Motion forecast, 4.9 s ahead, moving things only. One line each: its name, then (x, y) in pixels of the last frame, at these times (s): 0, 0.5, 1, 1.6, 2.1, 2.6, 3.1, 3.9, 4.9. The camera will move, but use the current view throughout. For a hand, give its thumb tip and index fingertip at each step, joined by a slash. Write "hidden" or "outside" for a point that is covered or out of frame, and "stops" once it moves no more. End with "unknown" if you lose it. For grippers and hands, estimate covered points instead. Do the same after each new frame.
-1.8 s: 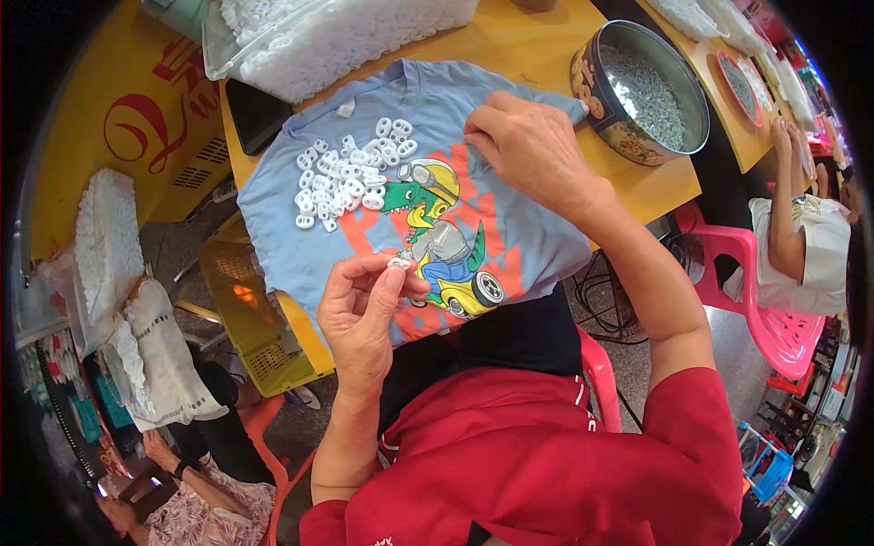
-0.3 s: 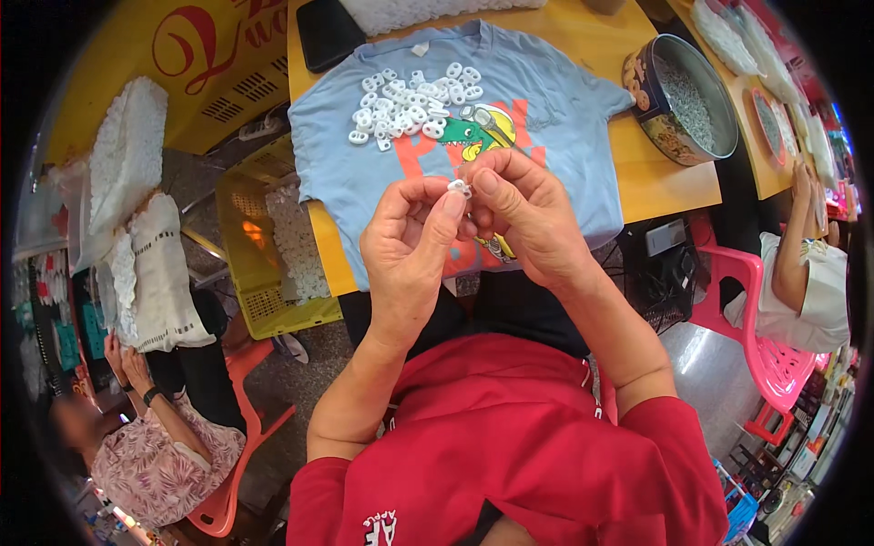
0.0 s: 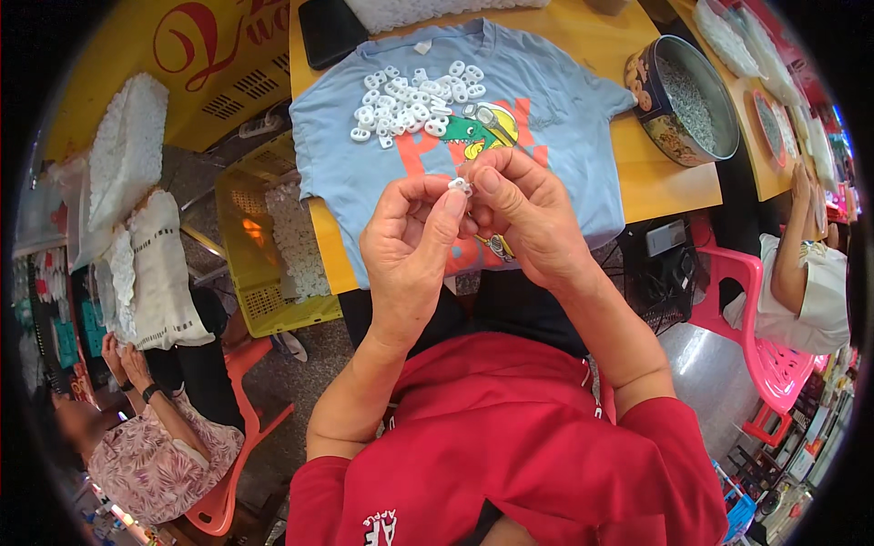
small white plastic cord-lock insert: (459, 186) (456, 188) (461, 194) (452, 175) (441, 193) (457, 223) (443, 200) (476, 235) (455, 210)
tiny metal spring: (467, 182) (461, 180) (461, 180) (460, 181) (449, 196) (450, 195) (450, 195) hidden hidden
left hand: (455, 198)/(451, 185) (457, 206)/(449, 191) (464, 207)/(456, 197) (447, 181)/(450, 179) (431, 191)/(438, 202) (446, 221)/(449, 226) (427, 187)/(442, 210) (457, 225)/(464, 238) (443, 207)/(448, 232)
right hand: (488, 170)/(473, 175) (479, 181)/(469, 183) (478, 191)/(476, 190) (474, 173)/(462, 171) (465, 192)/(463, 177) (479, 230)/(483, 224) (475, 200)/(475, 197) (485, 241)/(497, 237) (481, 219)/(495, 211)

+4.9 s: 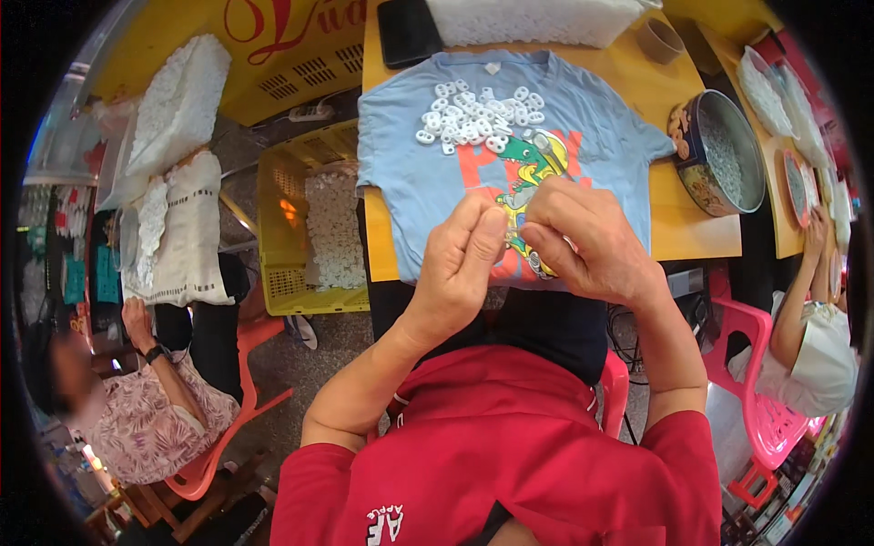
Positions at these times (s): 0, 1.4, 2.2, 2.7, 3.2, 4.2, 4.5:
small white plastic cord-lock insert: (508, 218) hidden (498, 219) (484, 201) (441, 194) (460, 190) (450, 190)
white oval two-hole cord-lock housing: (496, 143) (496, 143) (496, 143) (496, 143) (492, 140) (500, 186) (492, 179)
left hand: (498, 213)/(498, 238) (500, 214)/(503, 228) (486, 208)/(492, 226) (475, 192)/(482, 212) (430, 185)/(439, 208) (446, 183)/(461, 207) (431, 185)/(454, 195)
right hand: (529, 231)/(543, 225) (516, 218)/(516, 224) (511, 213)/(512, 224) (493, 205)/(499, 211) (494, 148)/(500, 140) (519, 181)/(495, 167) (511, 180)/(499, 173)

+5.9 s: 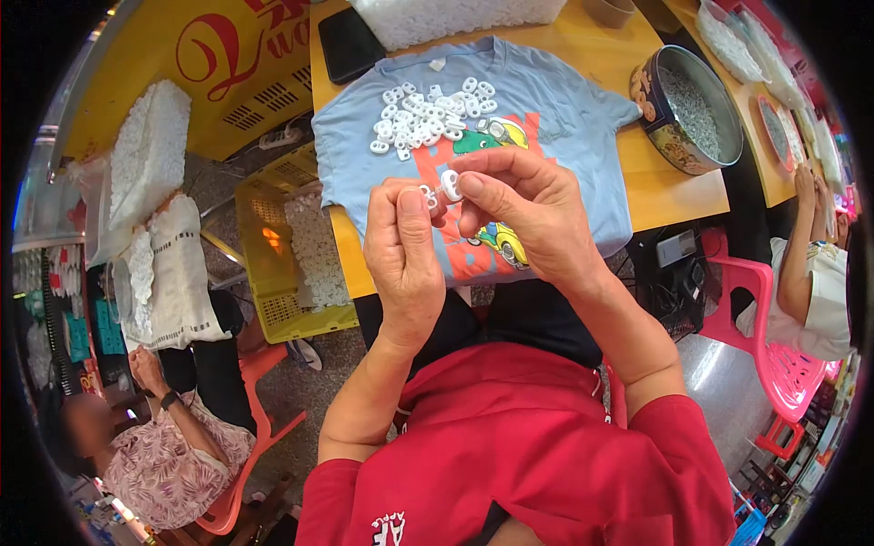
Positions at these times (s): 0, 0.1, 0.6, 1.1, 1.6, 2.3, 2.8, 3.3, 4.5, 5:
small white plastic cord-lock insert: (427, 197) (429, 196) (430, 194) (425, 194) (422, 194) (427, 223) (425, 222) (290, 235) hidden hidden
white oval two-hole cord-lock housing: (451, 184) (451, 183) (444, 179) (425, 182) (420, 184) (425, 211) (424, 217) (289, 230) hidden hidden
left hand: (411, 193)/(428, 206) (415, 194)/(430, 209) (417, 191)/(430, 204) (409, 190)/(423, 209) (408, 192)/(421, 209) (396, 222)/(445, 157) (409, 231)/(459, 178) (279, 235)/(285, 216) (383, 166)/(381, 159) (366, 159)/(366, 146)
right hand: (474, 180)/(454, 167) (471, 179)/(456, 166) (461, 187)/(450, 163) (444, 194)/(432, 173) (443, 197)/(435, 174) (444, 215)/(426, 199) (445, 230)/(433, 217) (483, 180)/(464, 186) (539, 157)/(544, 149) (441, 173)/(421, 162)

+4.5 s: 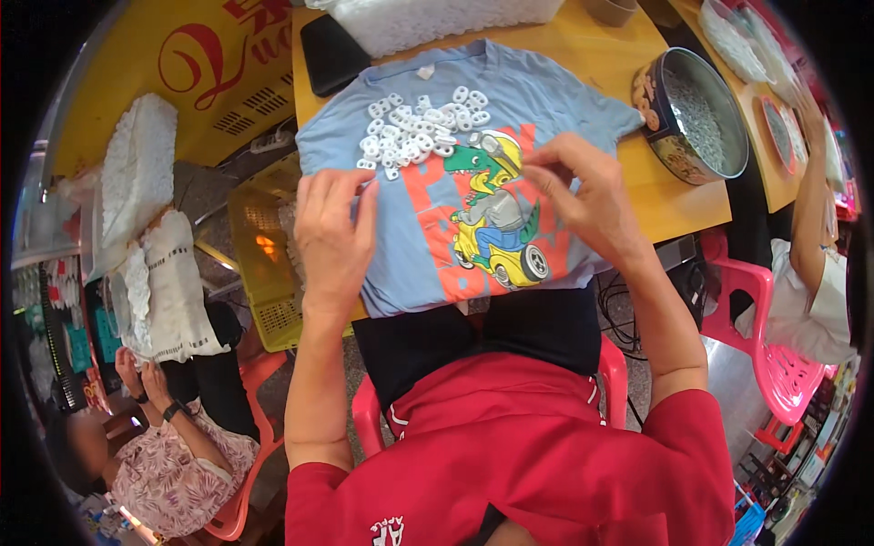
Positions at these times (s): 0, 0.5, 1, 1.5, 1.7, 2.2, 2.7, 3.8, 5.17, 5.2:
small white plastic cord-lock insert: hidden hidden hidden (410, 175) (433, 184) (468, 223) (486, 228) (471, 202) stops
left hand: (370, 186)/(367, 179) (352, 178)/(351, 164) (352, 196)/(350, 190) (393, 190)/(403, 179) (425, 193)/(429, 181) (463, 233)/(463, 214) (484, 240)/(483, 225) (466, 210)/(460, 197) (460, 216)/(455, 205) (462, 217)/(457, 206)
right hand: (533, 173)/(538, 165) (430, 192)/(409, 181) (401, 149)/(398, 142) (403, 160)/(407, 165) (438, 176)/(436, 172) (485, 211)/(476, 202) (504, 231)/(507, 222) (579, 138)/(586, 134) (542, 180)/(531, 174) (527, 197)/(514, 193)

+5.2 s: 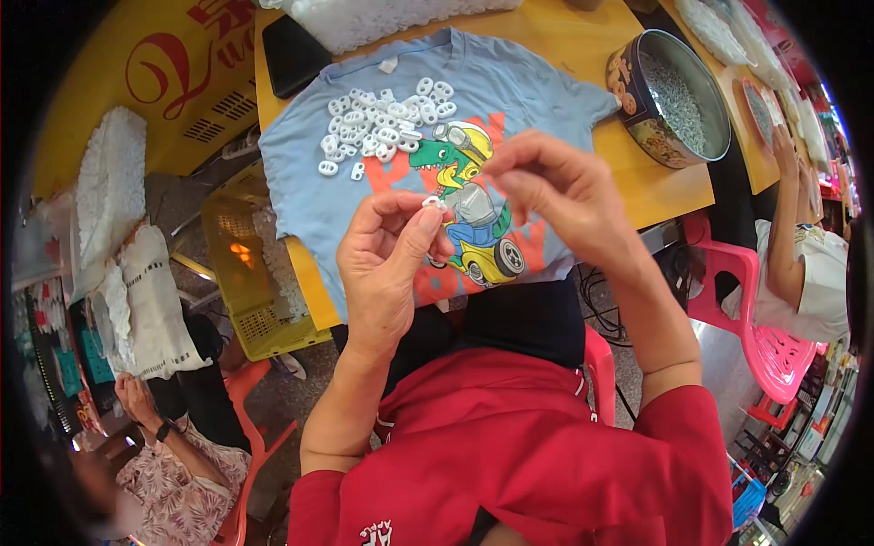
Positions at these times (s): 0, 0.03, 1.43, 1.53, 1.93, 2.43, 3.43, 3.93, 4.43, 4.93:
small white plastic cord-lock insert: (433, 203) (433, 203) (425, 227) (427, 229) (426, 234) (425, 236) (421, 229) (419, 245) (402, 248) (420, 250)
tiny metal spring: (478, 175) (467, 186) (433, 218) (432, 220) (435, 229) (435, 230) (431, 232) (429, 239) (430, 246) (431, 252)
left hand: (427, 215)/(421, 203) (429, 216)/(423, 204) (425, 247)/(413, 229) (426, 251)/(417, 233) (426, 255)/(419, 239) (425, 256)/(416, 242) (424, 244)/(423, 241) (413, 252)/(425, 254) (391, 257)/(401, 266) (414, 258)/(416, 263)
right hand: (513, 171)/(501, 165) (498, 191)/(484, 187) (448, 232)/(436, 200) (453, 226)/(439, 205) (463, 230)/(441, 225) (463, 223)/(443, 221) (450, 224)/(439, 221) (450, 248)/(443, 229) (482, 221)/(475, 218) (449, 252)/(451, 243)

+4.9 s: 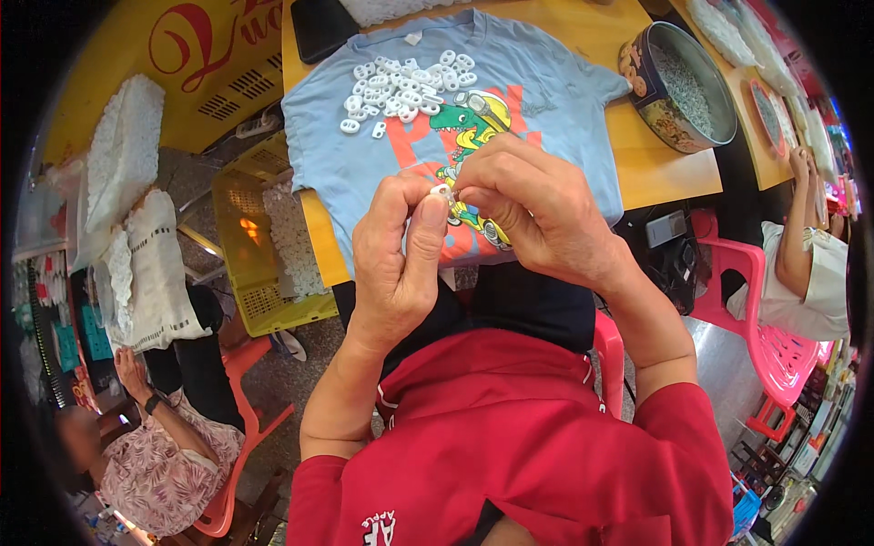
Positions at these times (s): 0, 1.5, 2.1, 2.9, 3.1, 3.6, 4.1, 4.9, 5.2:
small white plastic cord-lock insert: (441, 194) (445, 189) (475, 234) (443, 196) (454, 214) (448, 185) (429, 172) (394, 187) (314, 215)
tiny metal spring: (452, 195) hidden hidden hidden hidden hidden hidden hidden (324, 213)
left hand: (435, 200)/(436, 208) (440, 193)/(444, 205) (471, 242)/(470, 242) (428, 196)/(441, 220) (438, 209)/(448, 236) (440, 191)/(448, 204) (417, 175)/(429, 199) (388, 194)/(404, 206) (305, 216)/(322, 234)
right hand: (471, 197)/(472, 188) (486, 189)/(482, 179) (494, 246)/(500, 237) (474, 217)/(477, 200) (477, 220)/(481, 211) (456, 197)/(465, 202) (458, 181)/(465, 174) (406, 193)/(419, 201) (361, 112)/(359, 103)

